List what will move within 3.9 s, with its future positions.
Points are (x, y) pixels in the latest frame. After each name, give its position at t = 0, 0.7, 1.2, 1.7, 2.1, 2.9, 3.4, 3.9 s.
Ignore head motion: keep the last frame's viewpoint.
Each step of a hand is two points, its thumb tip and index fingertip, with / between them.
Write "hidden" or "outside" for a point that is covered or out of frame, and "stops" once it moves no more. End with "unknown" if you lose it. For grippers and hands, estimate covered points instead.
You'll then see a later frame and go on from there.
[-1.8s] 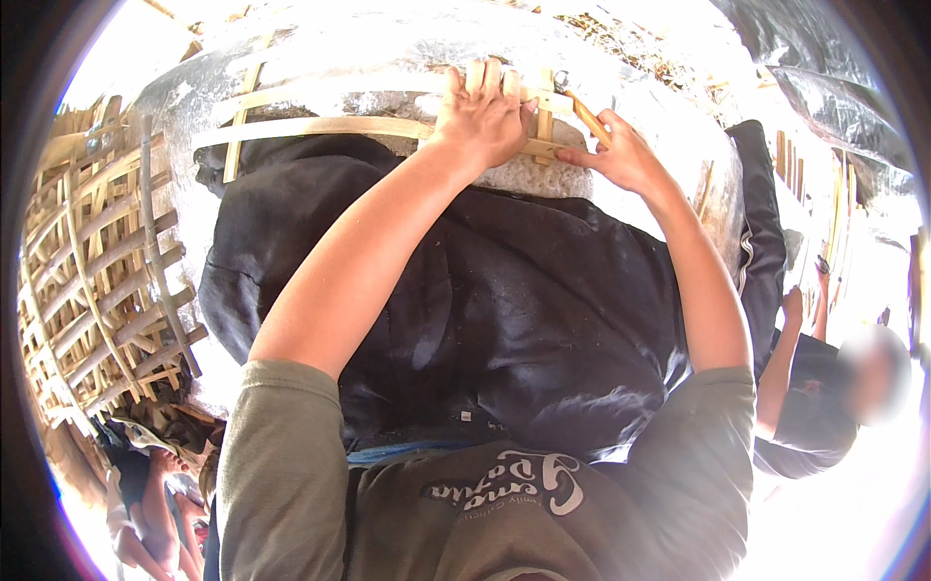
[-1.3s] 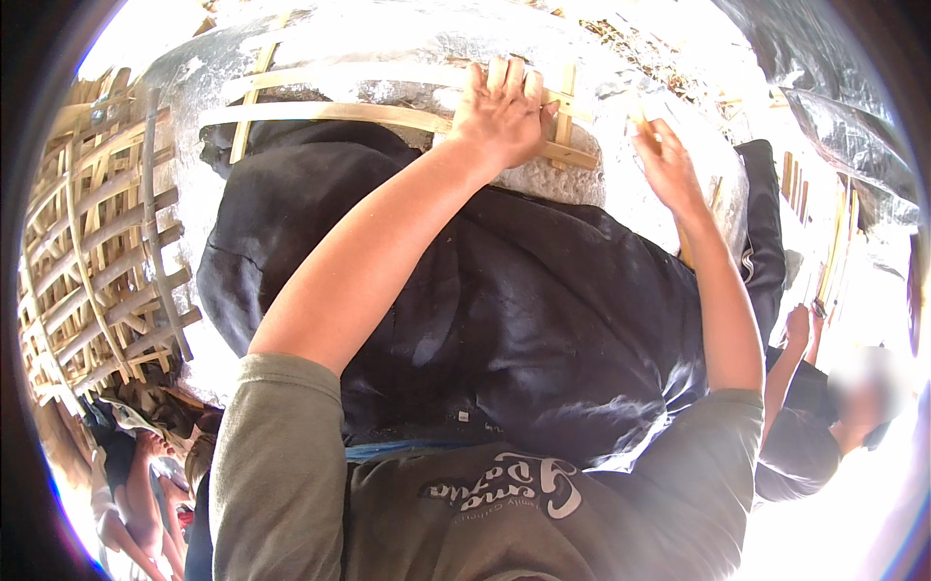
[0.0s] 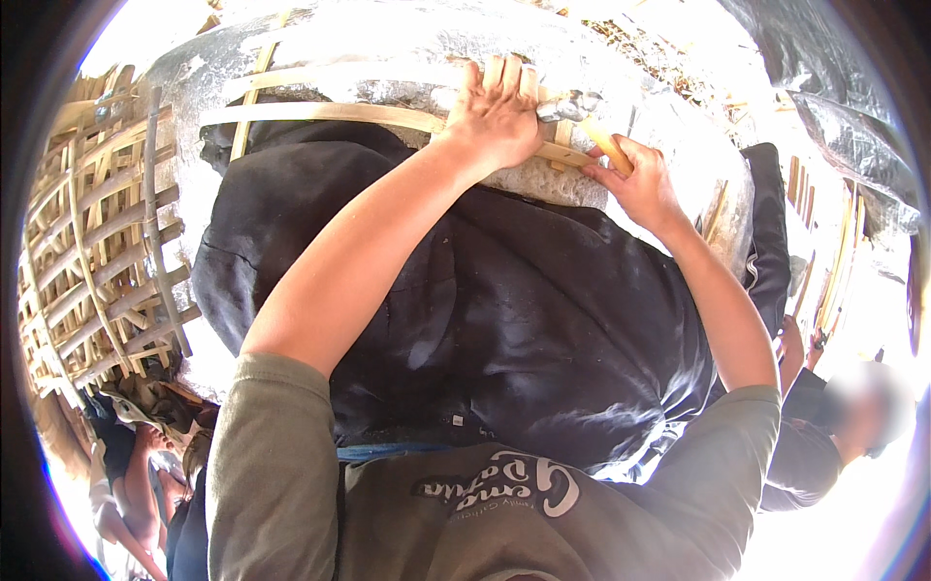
wooden-handled hammer: (611, 150) (607, 149) (608, 150) (609, 150) (609, 151) (605, 152) (606, 153) (649, 169)
right hand: (586, 167)/(595, 154) (583, 163)/(594, 152) (586, 166)/(600, 156) (587, 163)/(596, 152) (587, 163)/(597, 152) (583, 165)/(599, 154) (586, 164)/(600, 155) (641, 178)/(645, 166)

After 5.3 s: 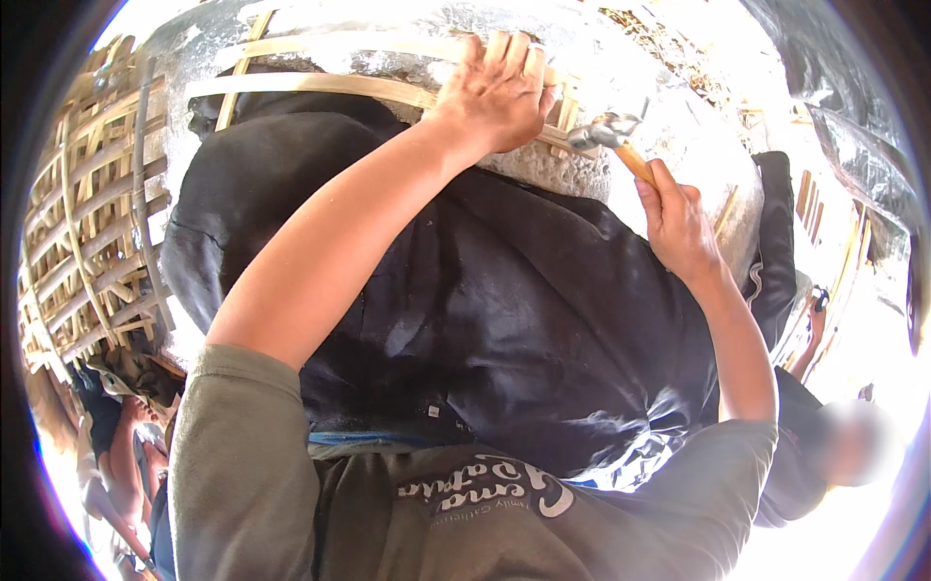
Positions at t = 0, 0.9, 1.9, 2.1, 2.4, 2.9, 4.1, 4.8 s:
wooden-handled hammer: (640, 168) (625, 178) (685, 186) (664, 182) (652, 178) (639, 172) (634, 171) (621, 172)
bamboo slat lattice panel: (410, 25) (412, 27) (411, 25) (409, 27) (409, 24) (413, 32) (406, 42) (390, 22)
left hand: (549, 86)/(525, 56) (551, 81)/(531, 58) (549, 86)/(530, 62) (550, 86)/(530, 58) (551, 87)/(530, 57) (549, 83)/(527, 57) (562, 86)/(540, 54) (563, 80)/(539, 42)
right hand: (646, 184)/(646, 169) (634, 190)/(640, 174) (640, 191)/(649, 171) (655, 193)/(663, 170) (645, 192)/(654, 183) (645, 189)/(650, 176) (639, 185)/(651, 182) (623, 186)/(635, 180)

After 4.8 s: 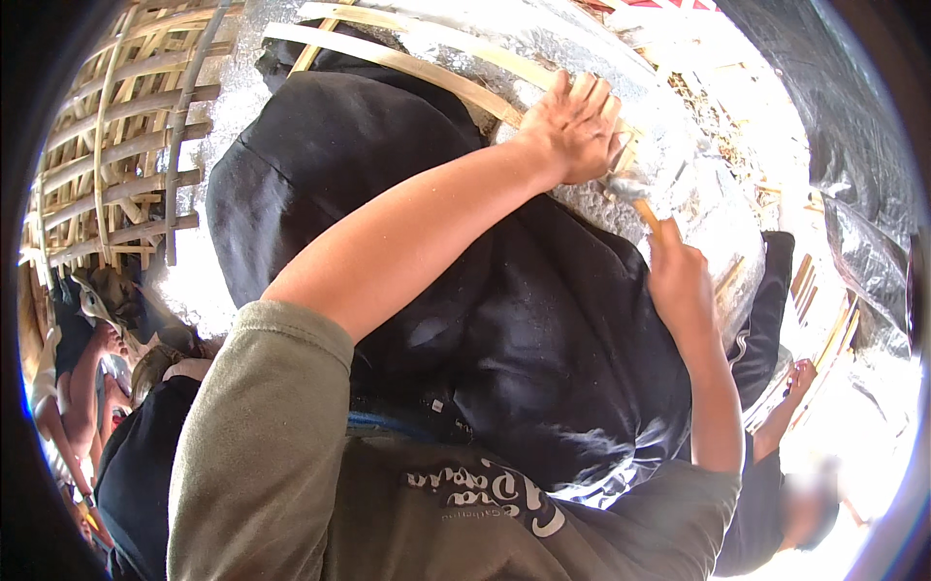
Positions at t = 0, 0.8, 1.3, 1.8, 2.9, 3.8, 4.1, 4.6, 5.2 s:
wooden-handled hammer: (653, 222) (685, 175) (672, 182) (669, 181) (661, 180) (698, 174) (696, 170) stops
bamboo slat lattice panel: (487, 29) (510, 19) (503, 12) (501, 7) (504, 9) outside outside outside outside
left hand: (624, 129)/(612, 90) (624, 133)/(602, 101) (620, 136)/(603, 102) (620, 134)/(601, 103) (610, 131)/(598, 91) outside unknown
right hand: (652, 234)/(663, 232) (623, 181)/(670, 168) (622, 187)/(664, 189) (623, 186)/(663, 192) (616, 181)/(659, 181) (696, 163)/(685, 185) (692, 163)/(683, 183) (687, 161)/(682, 177) (675, 158)/(686, 169)

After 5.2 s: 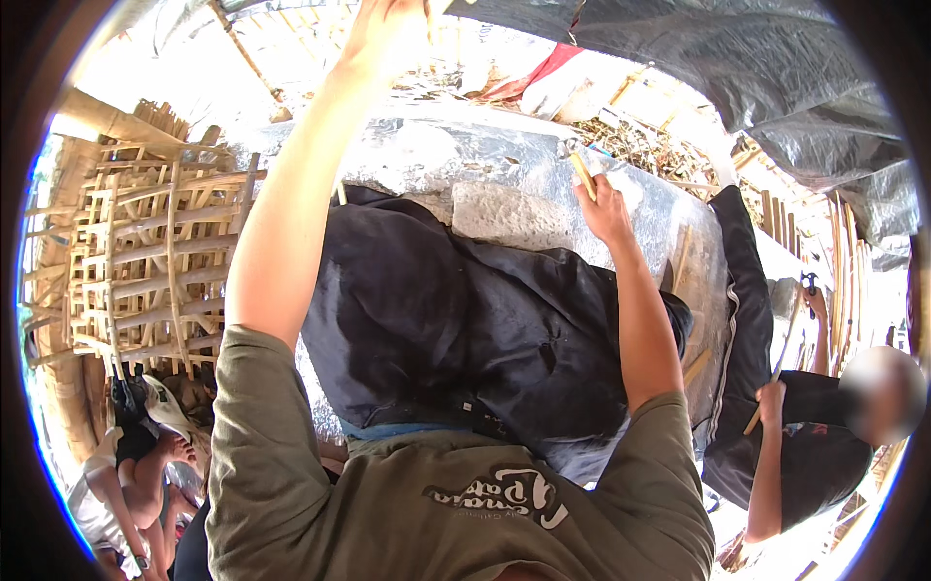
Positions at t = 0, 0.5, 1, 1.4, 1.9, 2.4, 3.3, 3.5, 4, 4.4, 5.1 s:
wooden-handled hammer: (589, 186) (519, 182) (443, 195) (458, 215) (511, 220) (545, 222) (574, 238) (564, 227) (559, 224) (557, 232) (559, 233)
bamboo slat lattice panel: (386, 73) (320, 39) (269, 61) (307, 81) (331, 79) (354, 62) (407, 113) (400, 127) (410, 155) (405, 179) (395, 181)
right hand: (570, 182)/(588, 185) (478, 189)/(514, 174) (383, 194)/(430, 160) (408, 216)/(444, 198) (458, 215)/(491, 197) (494, 209)/(525, 194) (536, 234)/(548, 216) (528, 223)/(547, 213) (511, 234)/(546, 216) (512, 239)/(541, 223) (517, 230)/(541, 219)

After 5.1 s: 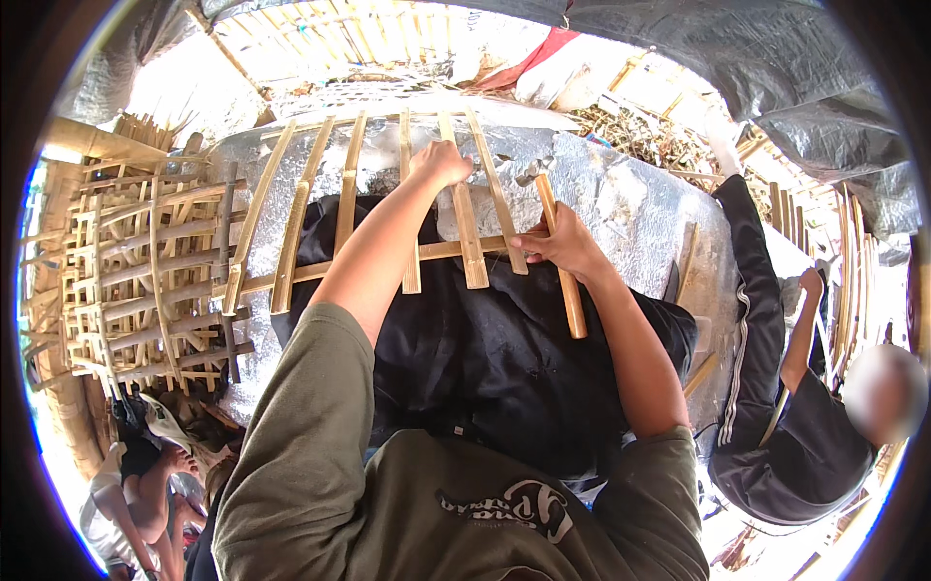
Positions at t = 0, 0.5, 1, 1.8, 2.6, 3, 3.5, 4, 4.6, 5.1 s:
wooden-handled hammer: (557, 240) (553, 242) (559, 239) (559, 240) (555, 201) (543, 209) (547, 192) (543, 210) stops
bamboo slat lattice panel: (378, 186) (373, 189) (378, 190) (378, 190) (384, 108) (378, 113) (380, 87) (379, 112) (364, 141) (357, 140)
left hand: (465, 160)/(445, 159) (400, 137)/(392, 138) (410, 155)/(399, 151) (416, 169)/(413, 171) (432, 67)/(426, 67) (419, 89)/(413, 90) (429, 50)/(417, 53) (412, 104)/(405, 102) (401, 133)/(405, 142) (390, 133)/(395, 141)
right hand: (510, 238)/(537, 223) (508, 237)/(535, 223) (510, 238)/(538, 222) (508, 237)/(538, 222) (508, 197)/(548, 183) (491, 212)/(534, 193) (494, 188)/(541, 170) (495, 220)/(535, 187) (492, 234)/(531, 189) (489, 223)/(529, 181)

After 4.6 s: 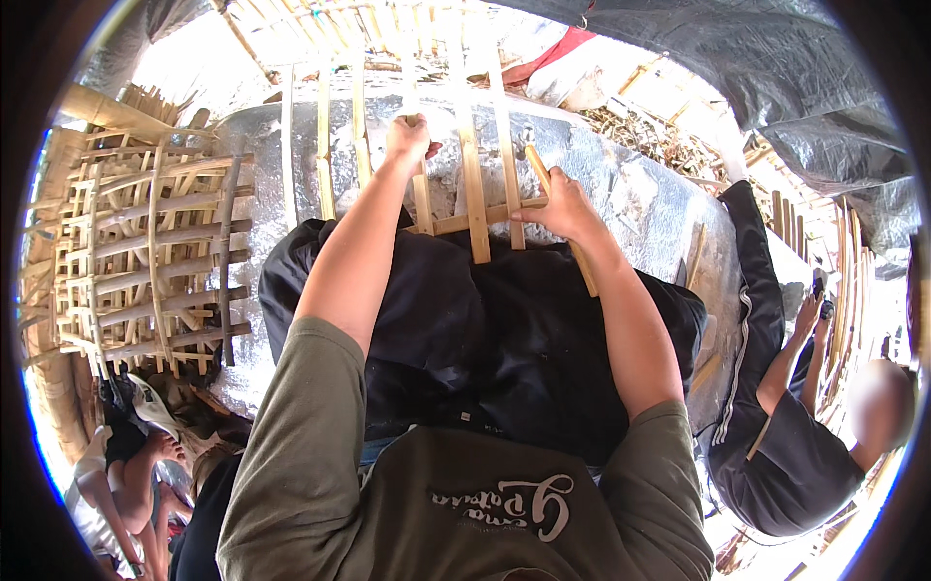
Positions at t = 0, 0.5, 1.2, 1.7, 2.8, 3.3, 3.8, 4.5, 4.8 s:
wooden-handled hammer: (559, 208) (560, 202) (561, 198) (596, 196) stops
left hand: (425, 113)/(427, 123) (414, 112)/(417, 121) (510, 200)/(517, 130) (522, 198)/(522, 131) (524, 205)/(517, 138) (530, 223)/(526, 160) (533, 238)/(517, 155) stops
right hand: (512, 218)/(552, 178) (510, 207)/(551, 170) (509, 208)/(556, 182) (545, 179)/(585, 175) (534, 198)/(586, 177) stops

